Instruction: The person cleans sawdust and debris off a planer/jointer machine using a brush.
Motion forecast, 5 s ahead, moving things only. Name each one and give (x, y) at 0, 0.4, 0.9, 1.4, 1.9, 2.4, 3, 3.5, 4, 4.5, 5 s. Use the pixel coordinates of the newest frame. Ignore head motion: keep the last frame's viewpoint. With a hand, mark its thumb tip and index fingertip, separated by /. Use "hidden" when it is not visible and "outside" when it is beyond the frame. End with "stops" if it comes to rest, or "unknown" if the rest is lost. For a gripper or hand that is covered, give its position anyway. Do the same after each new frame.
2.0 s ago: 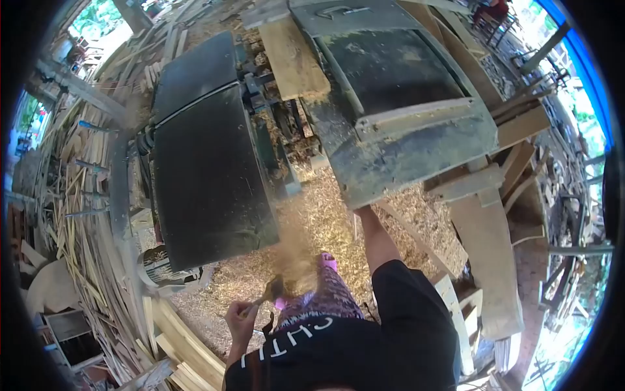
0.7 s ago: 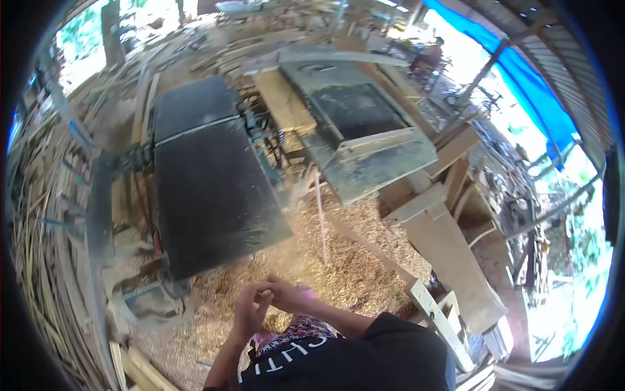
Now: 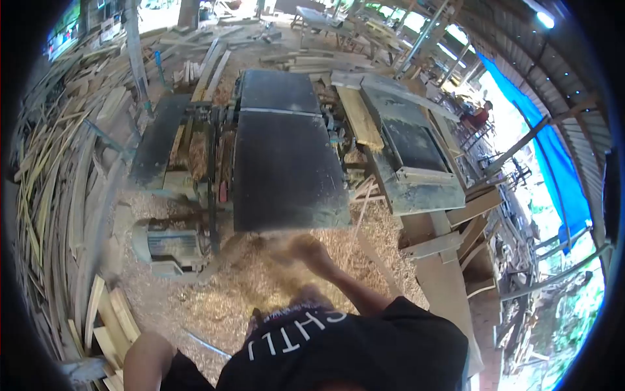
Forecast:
paintbrush with yellow handle: hidden (291, 215) (349, 140) (353, 130) (346, 134) (346, 126) (353, 145) (348, 130) (352, 143) (362, 144) (367, 171)

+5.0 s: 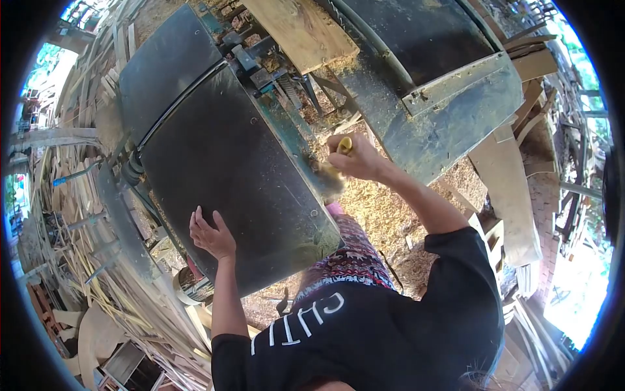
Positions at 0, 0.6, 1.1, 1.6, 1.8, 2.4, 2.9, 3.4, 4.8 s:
paintbrush with yellow handle: (335, 164) (359, 170) (356, 151) (310, 102) (297, 103) (387, 72) (380, 85) (329, 33) (315, 30)
right hand: (325, 149)/(335, 155) (352, 158)/(359, 166) (351, 139)/(354, 144) (300, 99)/(307, 104) (295, 100)/(300, 103) (394, 65)/(392, 72) (384, 78)/(384, 86) (342, 24)/(343, 25) (322, 44)/(317, 38)

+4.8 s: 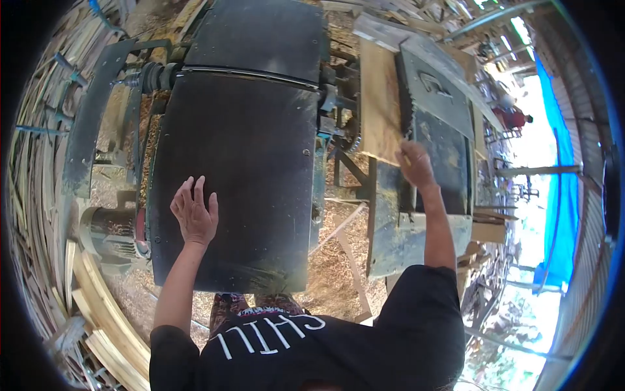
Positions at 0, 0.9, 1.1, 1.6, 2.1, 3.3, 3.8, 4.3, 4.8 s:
paintbrush with yellow handle: (405, 142) (409, 196) (398, 190) (397, 228) (357, 173) (344, 220) (341, 239) (349, 277) (397, 312)
right hand: (400, 152)/(402, 147) (406, 206)/(409, 198) (398, 200)/(403, 193) (394, 239)/(399, 229) (357, 174)/(360, 174) (355, 224)/(354, 226) (352, 246)/(351, 246) (355, 272)/(354, 270) (402, 313)/(402, 310)

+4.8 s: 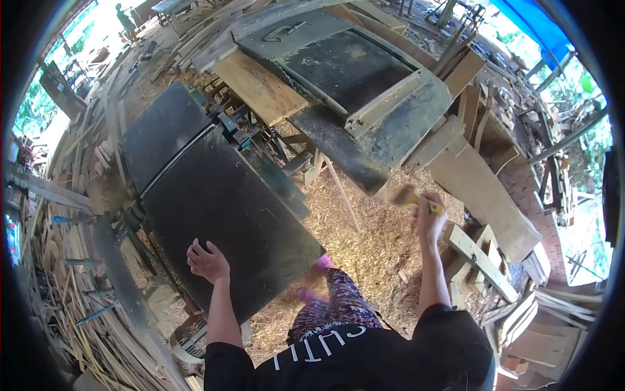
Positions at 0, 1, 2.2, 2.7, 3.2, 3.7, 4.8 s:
paintbrush with yellow handle: (412, 198) (373, 134) (408, 95) (432, 100) (389, 64) (326, 65) (299, 55)
left hand: (207, 244)/(195, 241) (207, 248)/(198, 245) (216, 249)/(205, 251) stops
right hand: (417, 194)/(415, 193) (380, 126)/(379, 128) (422, 83)/(421, 86) (442, 83)/(442, 85) (398, 57)/(397, 58) (337, 54)/(334, 57) (304, 55)/(304, 54)

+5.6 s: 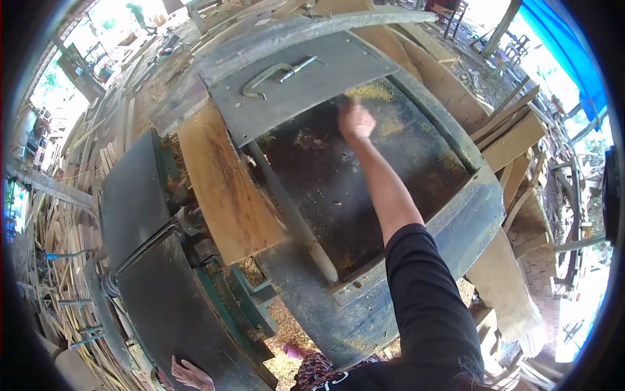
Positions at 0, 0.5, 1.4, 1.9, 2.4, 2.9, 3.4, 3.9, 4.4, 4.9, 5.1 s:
paintbrush with yellow handle: (350, 102) (376, 121) (213, 374) (219, 374) (217, 378) (221, 378) (221, 377) stops
long thin wooden stick: hidden hidden hidden hidden hidden (477, 359) (443, 342) (397, 280) (407, 263) (442, 182) (374, 223)
left hand: (180, 361)/(172, 358) (182, 362)/(172, 358) (229, 383)/(217, 382) (230, 386)/(220, 384) stops
right hand: (340, 106)/(350, 104) (378, 134)/(388, 139) (332, 326)/(330, 322) (324, 285)/(317, 281) (345, 355)/(345, 351) (465, 377)/(465, 370) (461, 382)/(465, 372) (443, 310)/(438, 299) (450, 301)/(444, 288) (448, 235)/(441, 221) (411, 264)/(401, 249)

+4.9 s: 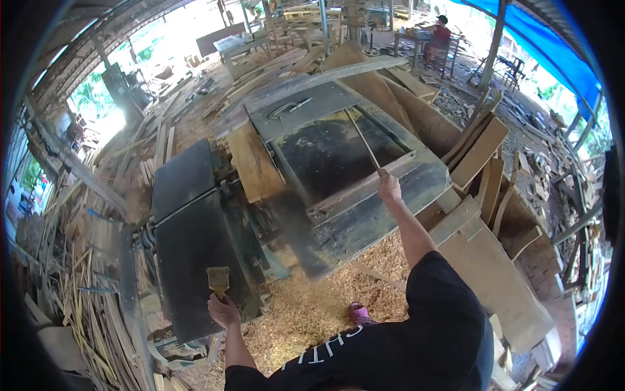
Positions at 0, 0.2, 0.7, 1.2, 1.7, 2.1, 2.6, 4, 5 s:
paintbrush with yellow handle: (219, 282) (219, 283) (219, 283) (219, 283) (218, 283) (219, 283) (219, 282) (206, 299) (181, 333)
long thin wooden stick: (365, 145) (328, 166) (358, 138) (356, 139) (352, 164) (354, 172) (402, 173) (344, 218) (176, 301)
left hand: (223, 298)/(216, 297) (223, 297)/(216, 296) (224, 297)/(217, 296) (224, 297)/(216, 296) (223, 297)/(216, 296) (222, 297)/(215, 297) (222, 298)/(215, 297) (210, 310)/(210, 309) (187, 334)/(191, 331)
right hand: (378, 176)/(374, 171) (355, 193)/(349, 186) (367, 162)/(365, 162) (361, 157)/(359, 160) (392, 203)/(388, 200) (402, 214)/(395, 206) (424, 221)/(420, 210) (365, 256)/(368, 246) (203, 336)/(183, 317)

